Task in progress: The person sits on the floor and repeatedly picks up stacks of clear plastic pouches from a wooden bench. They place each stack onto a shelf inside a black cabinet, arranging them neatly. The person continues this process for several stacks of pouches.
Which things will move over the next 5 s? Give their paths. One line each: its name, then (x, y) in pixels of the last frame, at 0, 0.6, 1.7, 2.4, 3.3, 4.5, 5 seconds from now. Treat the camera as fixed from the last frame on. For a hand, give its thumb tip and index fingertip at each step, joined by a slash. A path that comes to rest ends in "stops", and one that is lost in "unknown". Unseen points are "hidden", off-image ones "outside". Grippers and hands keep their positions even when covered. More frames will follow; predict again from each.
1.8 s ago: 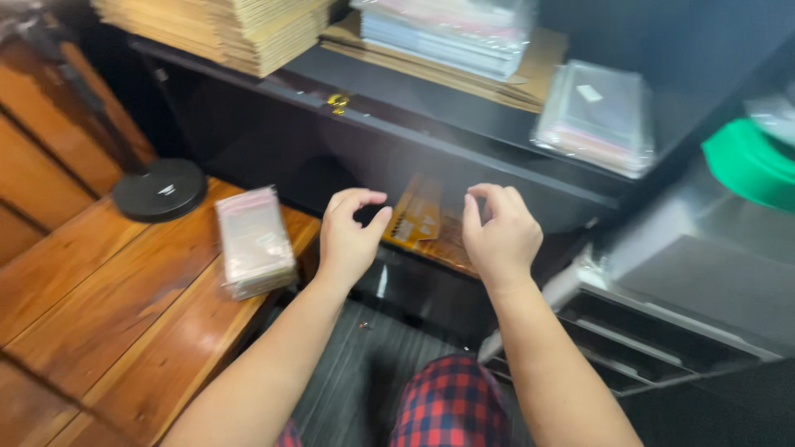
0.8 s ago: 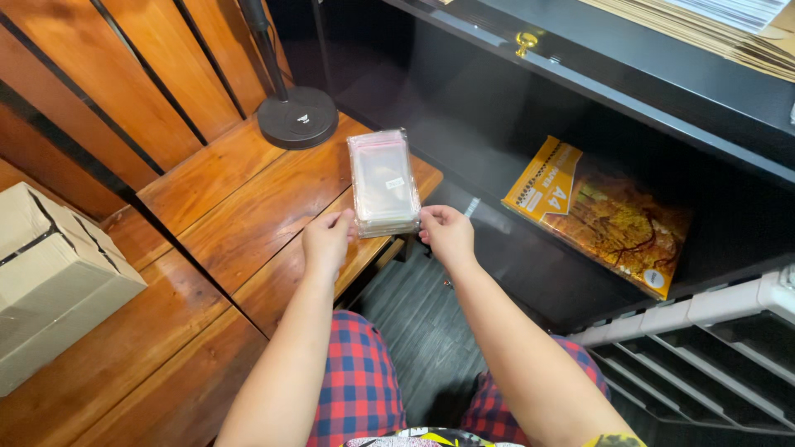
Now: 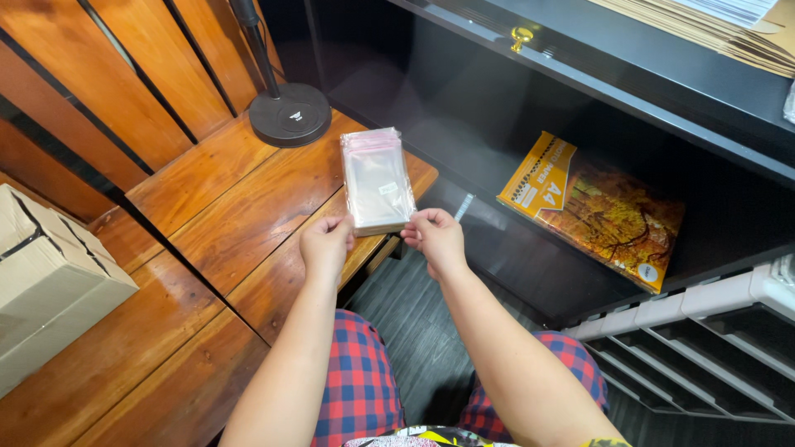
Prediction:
pack of clear plastic pouches: (376, 181) (371, 199) (412, 149) outside outside outside outside
left hand: (349, 219)/(348, 222) (350, 231)/(345, 229) (403, 218)/(394, 207) outside outside (444, 224)/(443, 220) (346, 221)/(340, 217)
right hand: (413, 216)/(415, 216) (395, 229)/(396, 229) (469, 210)/(469, 199) outside outside (499, 223)/(501, 220) (421, 242)/(423, 221)

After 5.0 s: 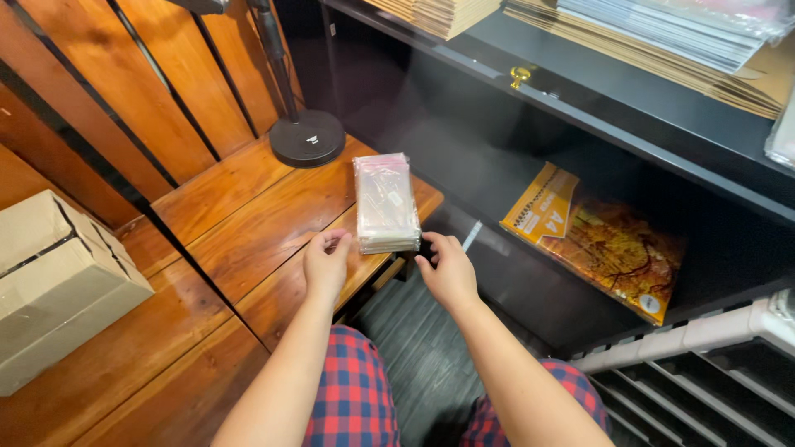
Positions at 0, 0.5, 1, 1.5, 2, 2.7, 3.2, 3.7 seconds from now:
pack of clear plastic pouches: (385, 197) (384, 198) (383, 198) (382, 200) (382, 214) (400, 176) (642, 105) outside
left hand: (350, 237)/(345, 232) (355, 228)/(353, 228) (359, 227)/(357, 230) (360, 232)/(359, 238) (354, 239)/(353, 241) (384, 231)/(378, 218) (605, 178)/(597, 149) outside
right hand: (420, 260)/(423, 239) (413, 238)/(418, 226) (410, 226)/(414, 225) (409, 227)/(411, 230) (399, 240)/(406, 241) (435, 229)/(441, 221) (683, 194)/(690, 178) outside

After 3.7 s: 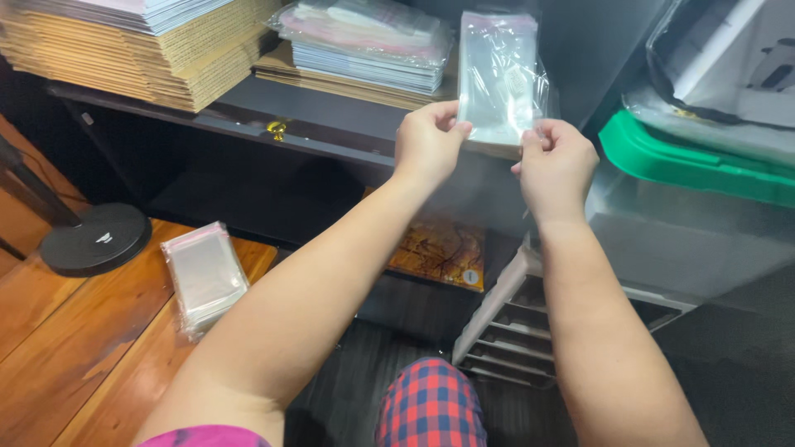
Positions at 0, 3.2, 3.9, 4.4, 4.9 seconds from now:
pack of clear plastic pouches: (499, 78) (476, 111) stops
left hand: (469, 123)/(463, 106) (138, 358)/(131, 356) (157, 358)/(149, 356) (182, 314)/(182, 308) (197, 312)/(192, 307)
right hand: (532, 132)/(527, 130) (527, 309)/(543, 324) (247, 297)/(252, 287) (243, 289)/(250, 280) (235, 292)/(242, 284)

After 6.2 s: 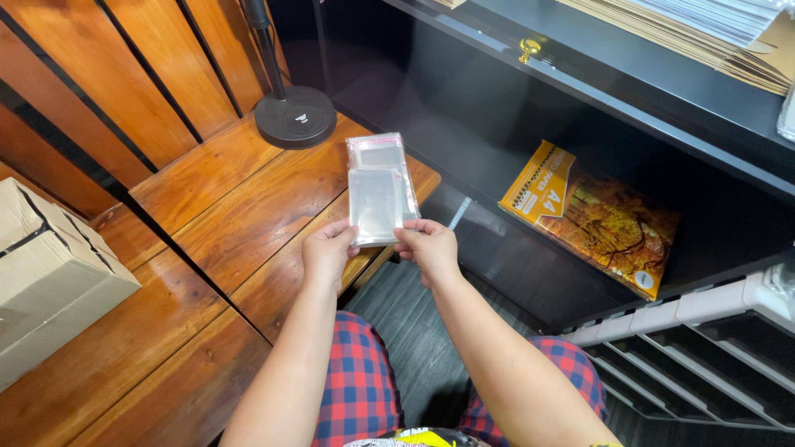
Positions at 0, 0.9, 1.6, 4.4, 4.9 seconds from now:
pack of clear plastic pouches: (375, 205) (518, 120) outside outside outside
left hand: (357, 227)/(350, 221) (485, 193)/(474, 156) outside unknown
right hand: (395, 231)/(405, 227) (550, 202)/(561, 180) outside (529, 301)/(527, 292) (523, 304)/(522, 297)

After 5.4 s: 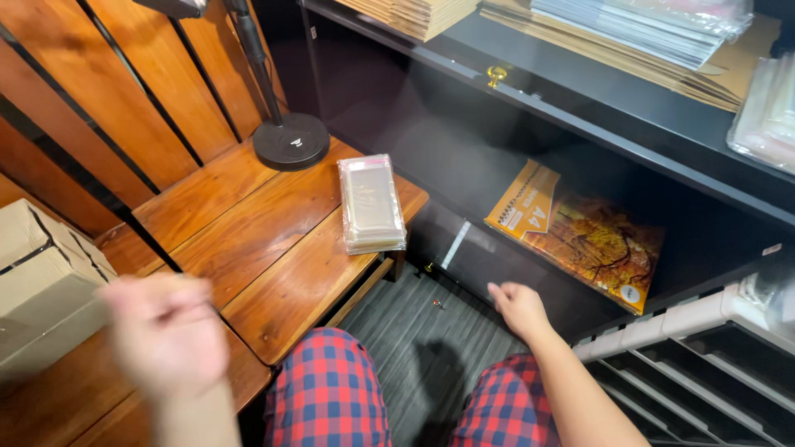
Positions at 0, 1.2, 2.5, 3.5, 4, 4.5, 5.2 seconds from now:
pack of clear plastic pouches: (370, 197) (365, 200) (362, 211) (423, 171) (741, 74) outside outside
left hand: (111, 299)/(169, 312) (345, 227)/(343, 227) (344, 243)/(338, 243) (409, 248)/(394, 215) (675, 145)/(662, 107) outside (794, 97)/(777, 87)
right hand: (489, 286)/(499, 309) (394, 232)/(399, 230) (385, 244)/(389, 243) (467, 243)/(474, 221) (765, 174)/(775, 156) outside outside

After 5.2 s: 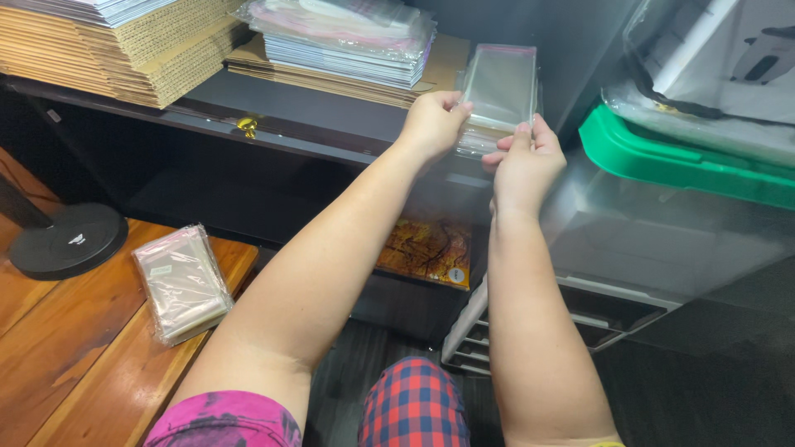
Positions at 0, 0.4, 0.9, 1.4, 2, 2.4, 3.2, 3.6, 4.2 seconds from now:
left hand: (468, 102)/(461, 96) (475, 100)/(466, 99) (411, 158)/(403, 144) (182, 316)/(188, 306) (150, 344)/(146, 339) (163, 338)/(156, 329) (153, 337)/(154, 339) (153, 344)/(149, 340) (153, 349)/(144, 337)
right hand: (529, 129)/(534, 121) (529, 145)/(542, 132) (438, 210)/(445, 194) (317, 285)/(311, 277) (229, 322)/(226, 309) (216, 321)/(226, 303) (201, 321)/(211, 322) (195, 326)/(215, 314) (199, 331)/(210, 313)

